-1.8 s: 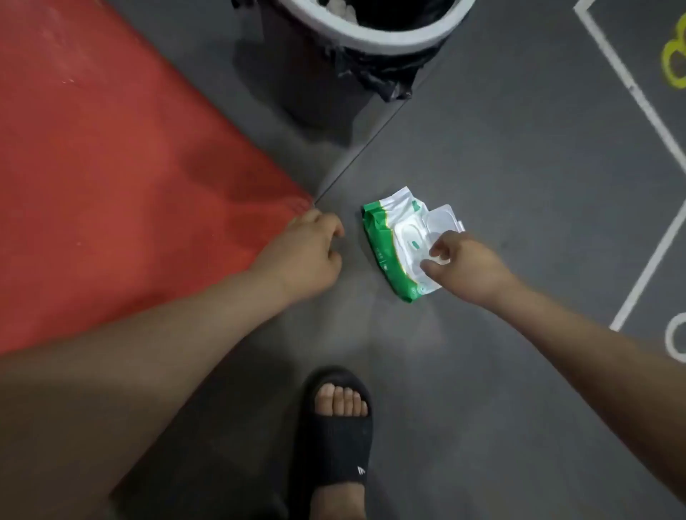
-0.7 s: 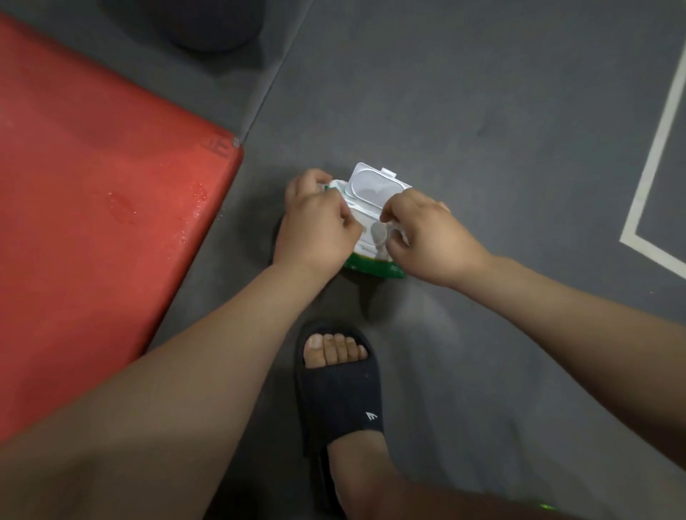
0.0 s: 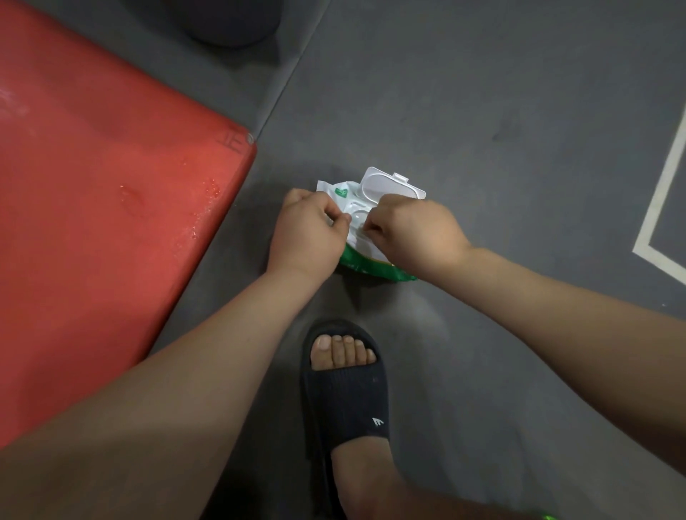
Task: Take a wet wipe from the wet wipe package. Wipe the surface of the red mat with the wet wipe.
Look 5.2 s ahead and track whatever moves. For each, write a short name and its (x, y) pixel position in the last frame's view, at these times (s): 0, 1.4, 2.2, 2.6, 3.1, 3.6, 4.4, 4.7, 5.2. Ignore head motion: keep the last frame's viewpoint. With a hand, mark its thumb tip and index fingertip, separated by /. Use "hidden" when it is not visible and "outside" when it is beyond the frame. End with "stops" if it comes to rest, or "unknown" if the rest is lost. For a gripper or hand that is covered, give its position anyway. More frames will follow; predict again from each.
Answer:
green and white wet wipe package: (363, 229) (393, 208) (367, 206) (365, 193) stops
white wet wipe: (362, 221) (416, 92) (217, 248) (98, 273) (130, 223) (107, 204) (206, 151) (254, 190) (243, 176)
left hand: (342, 216)/(334, 220) (403, 79)/(384, 105) (210, 216)/(196, 229) (66, 259)/(25, 239) (120, 250)/(111, 251) (44, 156)/(90, 191) (159, 337)/(111, 247) (181, 369)/(155, 284) (147, 318)/(102, 255)
right hand: (372, 221)/(377, 232) outside/(447, 7) (381, 204)/(376, 186) (109, 273)/(117, 210) (155, 172)/(145, 179) (104, 212)/(106, 175) (173, 116)/(192, 133) (221, 161)/(241, 172) (234, 154)/(230, 150)

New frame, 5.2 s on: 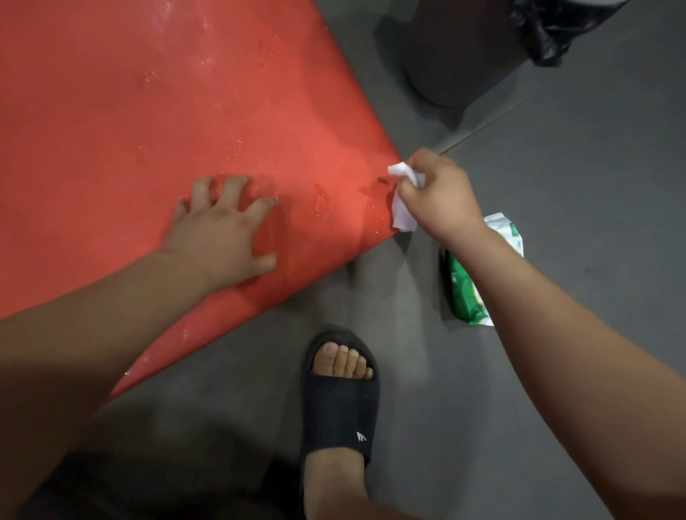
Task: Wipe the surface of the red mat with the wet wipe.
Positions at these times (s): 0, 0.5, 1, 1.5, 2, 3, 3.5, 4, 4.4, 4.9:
white wet wipe: (403, 197) (384, 206) (376, 196) (377, 186) (374, 198) (380, 178) (329, 183) (291, 216) (281, 235) (299, 239)
left hand: (278, 260)/(274, 197) (268, 262)/(268, 194) (270, 263)/(268, 194) (270, 261)/(267, 192) (269, 261)/(268, 193) (250, 260)/(236, 181) stops
right hand: (409, 180)/(406, 175) (393, 210)/(385, 198) (387, 203)/(373, 191) (384, 185)/(378, 178) (382, 206)/(375, 188) (388, 176)/(394, 178) (334, 186)/(331, 178) (293, 219)/(287, 211) (283, 240)/(279, 233) (303, 241)/(300, 239)

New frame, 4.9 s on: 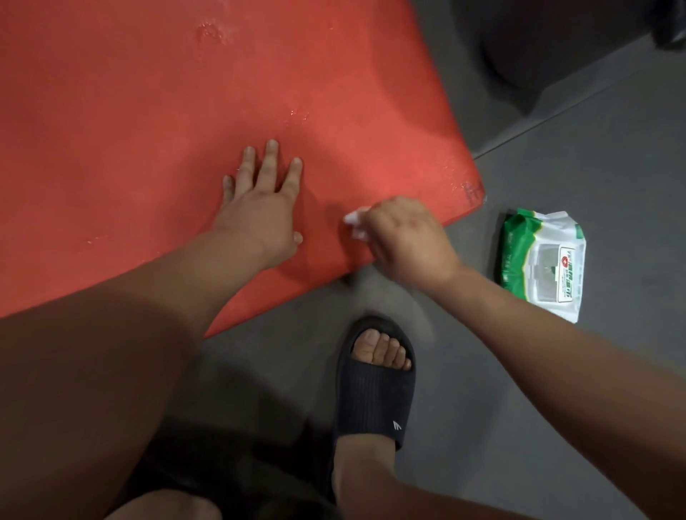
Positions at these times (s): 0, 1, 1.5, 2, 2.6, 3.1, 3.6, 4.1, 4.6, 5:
white wet wipe: (356, 222) (409, 217) (428, 135) (398, 76) (376, 96) (338, 123) (326, 109) (326, 93) (314, 133) (317, 155)
left hand: (296, 235)/(293, 154) (298, 235)/(293, 151) (296, 172)/(282, 131) (287, 85)/(269, 52) (269, 79)/(256, 48) (268, 82)/(257, 51) stops
right hand: (361, 225)/(356, 222) (415, 221)/(417, 220) (438, 127)/(439, 137) (404, 71)/(412, 84) (382, 100)/(392, 102) (342, 119)/(349, 124) (332, 109)/(333, 111) (333, 94)/(331, 94) (323, 131)/(317, 129) (328, 147)/(315, 147)

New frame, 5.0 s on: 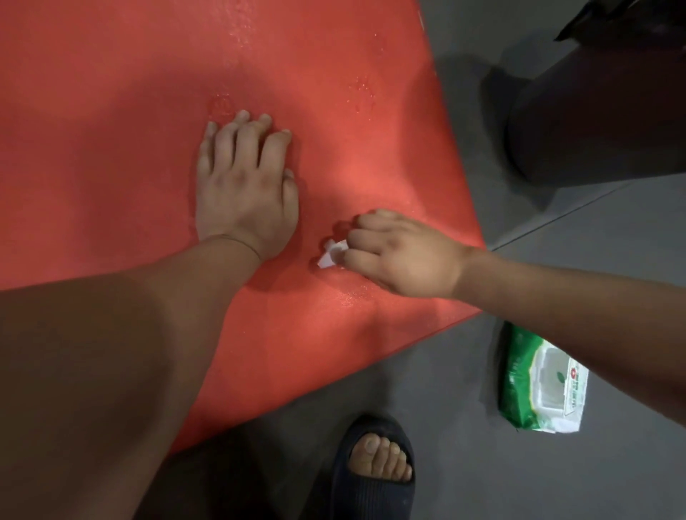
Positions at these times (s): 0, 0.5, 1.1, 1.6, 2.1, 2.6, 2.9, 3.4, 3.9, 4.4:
white wet wipe: (333, 254) (351, 287) (380, 203) (409, 107) (389, 63) (370, 50) (326, 56) (323, 67) (292, 53) (274, 27)
right hand: (346, 248)/(332, 244) (369, 281)/(360, 279) (389, 209)/(386, 207) (414, 108)/(425, 114) (402, 63)/(411, 75) (383, 47)/(393, 54) (332, 61)/(348, 75) (330, 72)/(342, 83) (297, 61)/(312, 74) (282, 35)/(298, 51)

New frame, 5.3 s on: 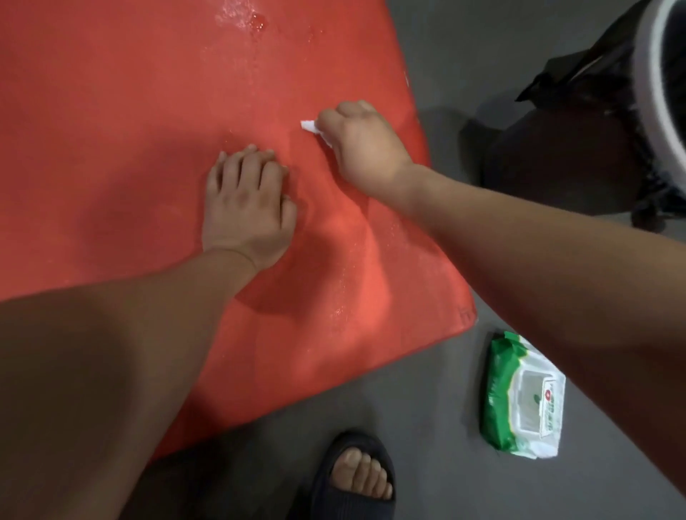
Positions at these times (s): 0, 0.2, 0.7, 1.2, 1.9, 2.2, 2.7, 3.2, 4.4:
white wet wipe: (314, 129) (315, 207) (302, 162) (288, 59) (272, 12) outside (360, 25) (295, 23) outside
left hand: (283, 197)/(273, 171) (275, 195)/(266, 176) (215, 131)/(190, 93) (212, 127)/(187, 89) (214, 129)/(187, 90) stops
right hand: (330, 134)/(328, 135) (333, 213)/(327, 209) (311, 163)/(316, 164) (289, 53)/(303, 59) (278, 14)/(290, 35) outside/(375, 1) (366, 29)/(373, 40) (300, 30)/(308, 48) outside

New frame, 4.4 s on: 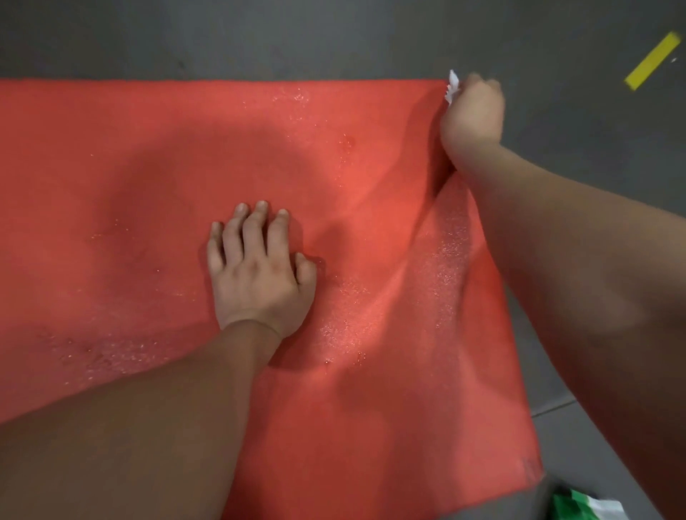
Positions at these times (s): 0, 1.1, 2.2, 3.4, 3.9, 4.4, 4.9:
white wet wipe: (452, 87) (300, 72) (363, 116) (218, 99) (338, 81) (330, 109) (351, 139)
right hand: (461, 88)/(467, 91) (307, 92)/(298, 94) (376, 117)/(372, 123) (230, 109)/(230, 115) (339, 81)/(342, 91) (342, 111)/(340, 125) (352, 135)/(356, 148)

